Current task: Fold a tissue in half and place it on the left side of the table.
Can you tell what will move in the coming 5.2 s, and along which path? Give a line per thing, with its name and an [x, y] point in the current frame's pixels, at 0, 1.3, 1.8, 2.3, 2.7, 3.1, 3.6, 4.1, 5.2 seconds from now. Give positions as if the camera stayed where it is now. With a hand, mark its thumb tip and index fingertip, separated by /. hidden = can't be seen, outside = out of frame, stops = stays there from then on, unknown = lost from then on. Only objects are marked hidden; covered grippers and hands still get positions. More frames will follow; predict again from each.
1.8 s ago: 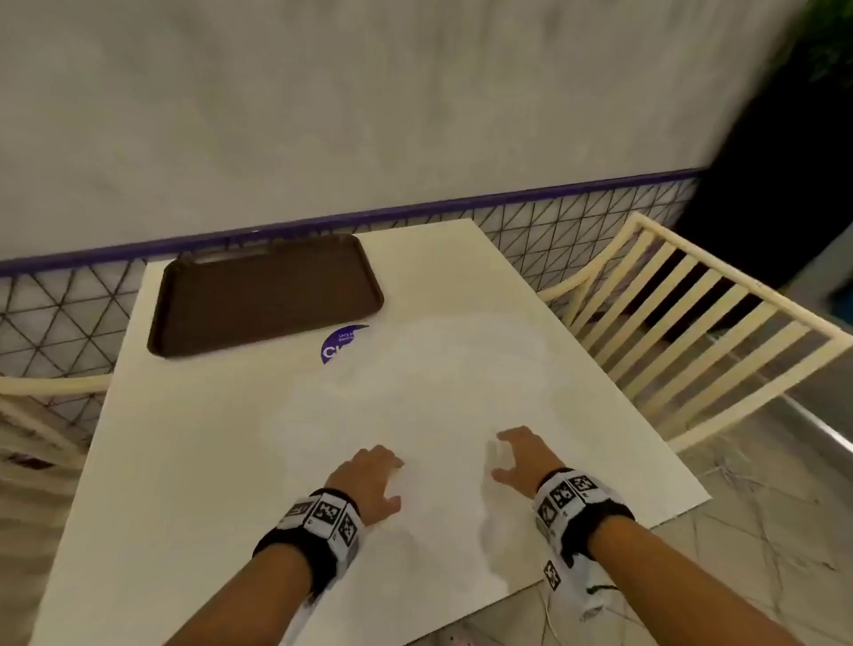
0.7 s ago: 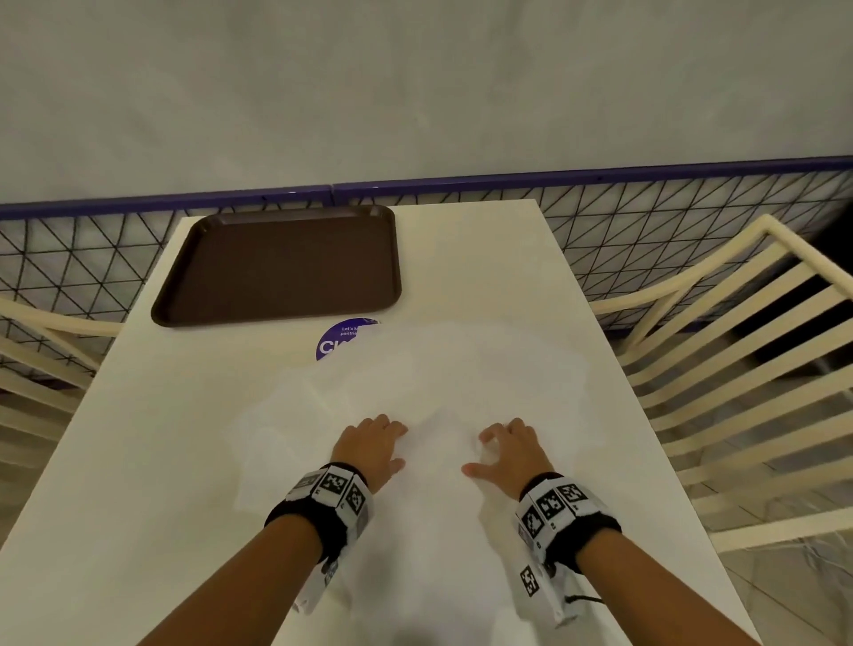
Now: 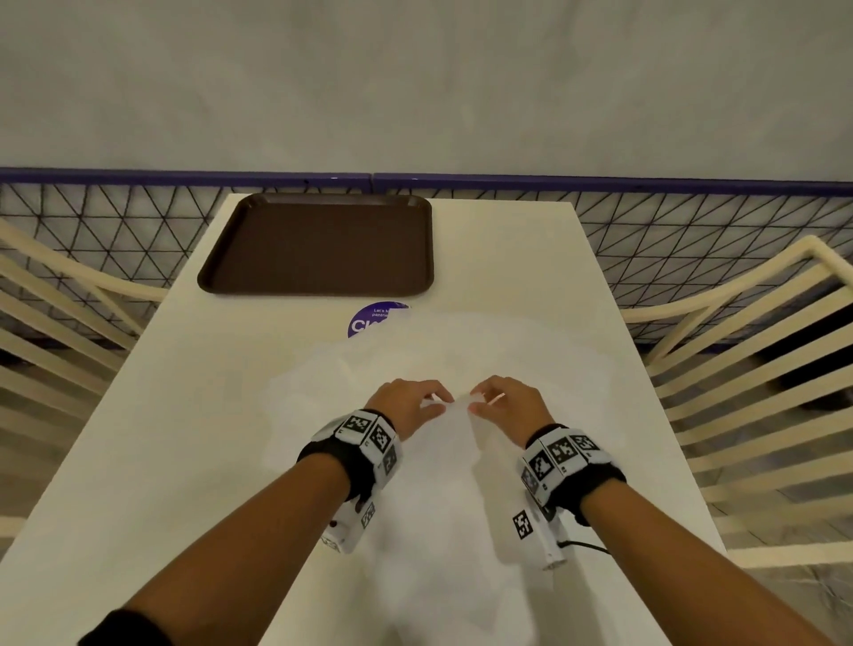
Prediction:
white tissue: [440, 493] [223, 309] [165, 391] [128, 410] [175, 475] [191, 426] [210, 408] stops
left hand: [442, 403]/[448, 398] [178, 242]/[178, 238] [105, 341]/[109, 335] [66, 365]/[81, 356] [108, 473]/[117, 469] [122, 430]/[128, 431] [151, 401]/[144, 416] [151, 398]/[110, 412] [183, 417]/[169, 391]
right hand: [473, 404]/[473, 396] [301, 227]/[307, 231] [213, 300]/[210, 307] [192, 337]/[185, 345] [214, 451]/[216, 453] [228, 416]/[242, 417] [244, 389]/[254, 407] [248, 386]/[254, 397] [240, 384]/[250, 400]

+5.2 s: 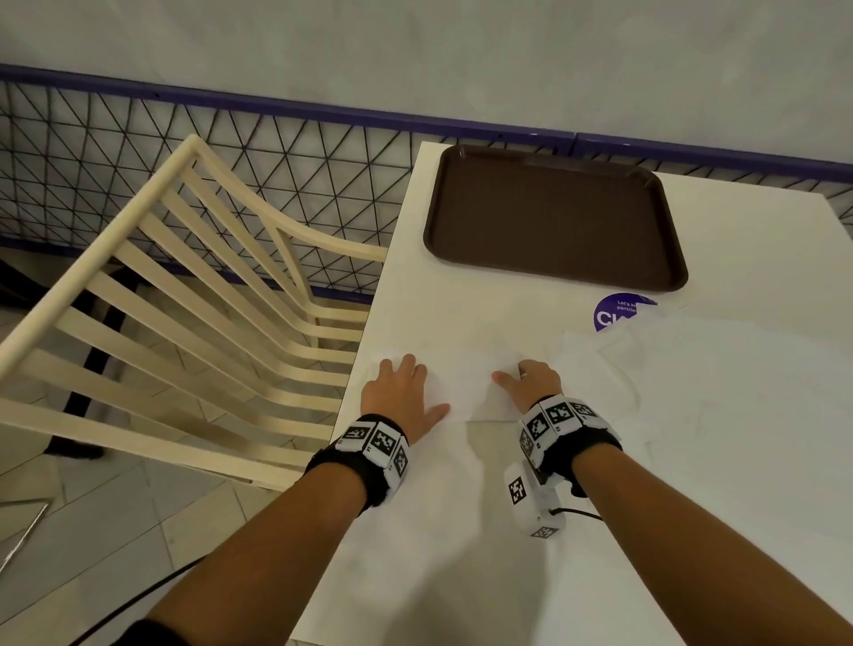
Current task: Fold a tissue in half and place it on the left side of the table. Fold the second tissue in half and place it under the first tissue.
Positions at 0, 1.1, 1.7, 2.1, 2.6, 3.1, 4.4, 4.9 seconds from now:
white tissue: [446, 386] [441, 384] [450, 336] stops
white tissue: hidden hidden hidden hidden hidden hidden outside [625, 387]
left hand: [446, 398]/[417, 365] [470, 433]/[478, 406] [405, 419]/[393, 398] [466, 418]/[448, 384] [484, 404]/[471, 383] [666, 470]/[676, 432] [823, 454]/[787, 449] [621, 331]/[620, 317]
right hand: [494, 369]/[510, 389] [498, 438]/[492, 411] [491, 439]/[470, 409] [468, 423]/[467, 388] [593, 414]/[599, 386] [770, 506]/[782, 467] [802, 500]/[826, 478] [690, 320]/[675, 310]

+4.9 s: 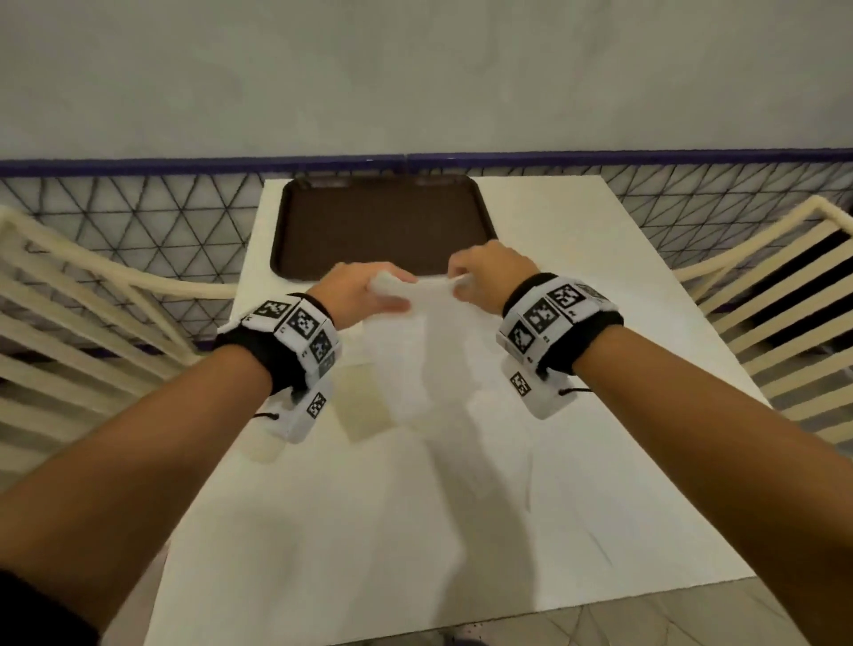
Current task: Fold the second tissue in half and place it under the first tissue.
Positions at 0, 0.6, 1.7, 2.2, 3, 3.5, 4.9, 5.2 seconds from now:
white tissue: [426, 346] [316, 383] [327, 452] [311, 438] [306, 439] [314, 439] [307, 441] [304, 442]
left hand: [408, 301]/[410, 291] [251, 389]/[257, 383] [261, 465]/[263, 462] [248, 447]/[227, 468] [240, 456]/[217, 470] [257, 450]/[284, 421] [354, 478]/[348, 442] [288, 500]/[277, 474]
right hand: [456, 281]/[451, 277] [358, 338]/[353, 338] [366, 435]/[367, 427] [348, 412]/[366, 418] [362, 425]/[377, 424] [361, 424]/[380, 421] [380, 470]/[371, 440] [383, 466]/[383, 460]

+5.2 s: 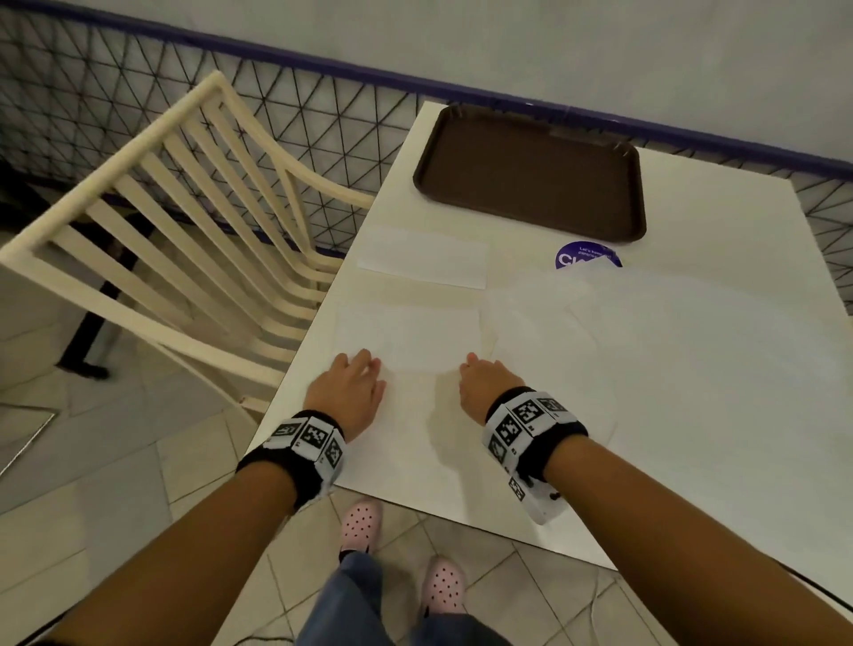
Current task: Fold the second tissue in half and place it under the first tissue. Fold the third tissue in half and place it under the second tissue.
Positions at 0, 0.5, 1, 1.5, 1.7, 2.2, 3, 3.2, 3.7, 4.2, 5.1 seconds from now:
white tissue: [407, 338] [407, 338] [407, 330] [437, 196] [431, 216] [426, 251] stops
white tissue: hidden hidden hidden hidden hidden hidden hidden hidden [685, 453] [705, 447] [474, 339]
left hand: [384, 377]/[378, 355] [376, 364]/[396, 324] [367, 374]/[378, 345] [379, 172]/[407, 166] [376, 204]/[412, 189] [375, 252]/[406, 240] [499, 314]/[509, 305] [572, 345]/[587, 338] [581, 395]/[616, 382] [629, 388]/[642, 394] [391, 379]/[387, 367]
right hand: [471, 382]/[469, 379] [440, 364]/[450, 353] [443, 352]/[442, 346] [496, 198]/[483, 189] [494, 224]/[477, 206] [474, 274]/[457, 252] [629, 399]/[654, 386] [620, 425]/[650, 420] [646, 434]/[643, 420] [655, 421]/[662, 423] [458, 380]/[427, 365]

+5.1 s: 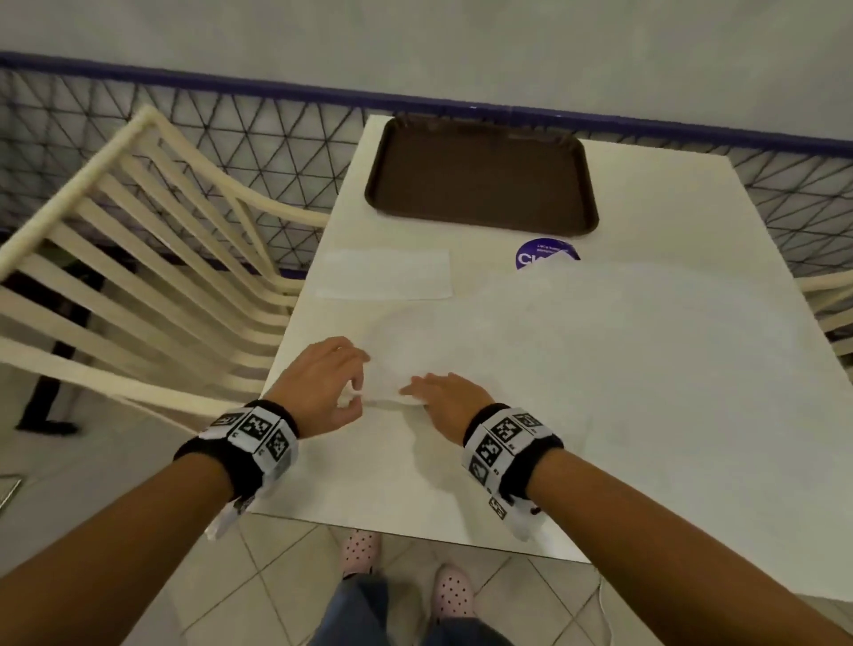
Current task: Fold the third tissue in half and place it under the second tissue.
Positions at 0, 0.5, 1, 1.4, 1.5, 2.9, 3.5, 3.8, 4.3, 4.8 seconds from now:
white tissue: [440, 353] [381, 387] [384, 357] [383, 356] [384, 357] [381, 361] [384, 352] stops
left hand: [360, 406]/[355, 394] [338, 391]/[329, 396] [329, 370]/[320, 378] [328, 362]/[314, 375] [328, 362]/[315, 376] [384, 370]/[355, 342] [383, 371]/[355, 342] [430, 397]/[423, 366] [315, 410]/[301, 416] [346, 375]/[362, 336]
right hand: [430, 396]/[398, 384] [431, 382]/[431, 392] [425, 348]/[441, 361] [423, 337]/[451, 342] [421, 337]/[451, 340] [398, 366]/[394, 333] [447, 388]/[440, 366] [446, 388]/[442, 377] [438, 374]/[442, 372] [412, 377]/[418, 357]

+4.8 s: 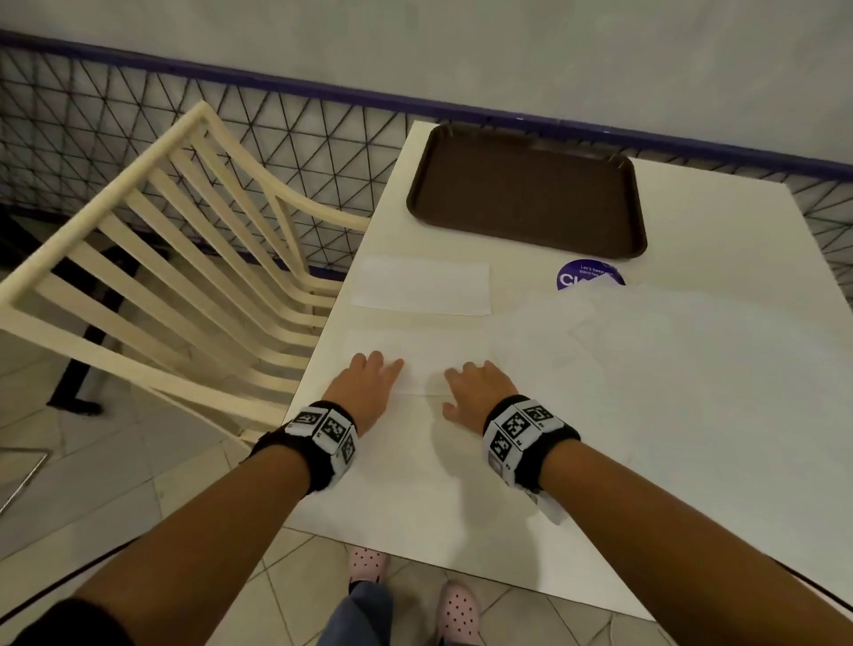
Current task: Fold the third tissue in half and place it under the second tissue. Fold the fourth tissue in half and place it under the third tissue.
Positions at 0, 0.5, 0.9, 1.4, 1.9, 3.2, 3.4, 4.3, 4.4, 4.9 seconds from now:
white tissue: [417, 362] [425, 321] [432, 221] [422, 281] stops
white tissue: hidden hidden hidden hidden hidden [707, 447] [630, 380] [436, 382] [436, 376] [444, 372]
left hand: [378, 388]/[396, 349] [386, 304]/[389, 307] [380, 211]/[396, 204] [347, 337]/[371, 315] [434, 323]/[420, 319] [672, 414]/[672, 404] [561, 376]/[561, 367] [390, 380]/[363, 400] [392, 374]/[366, 390] [395, 368]/[374, 381]
right hand: [446, 396]/[452, 374] [478, 307]/[469, 307] [491, 223]/[474, 212] [477, 305]/[458, 286] [571, 337]/[578, 317] [682, 427]/[688, 415] [610, 432]/[617, 398] [476, 378]/[480, 382] [480, 379]/[484, 378] [492, 375]/[498, 376]

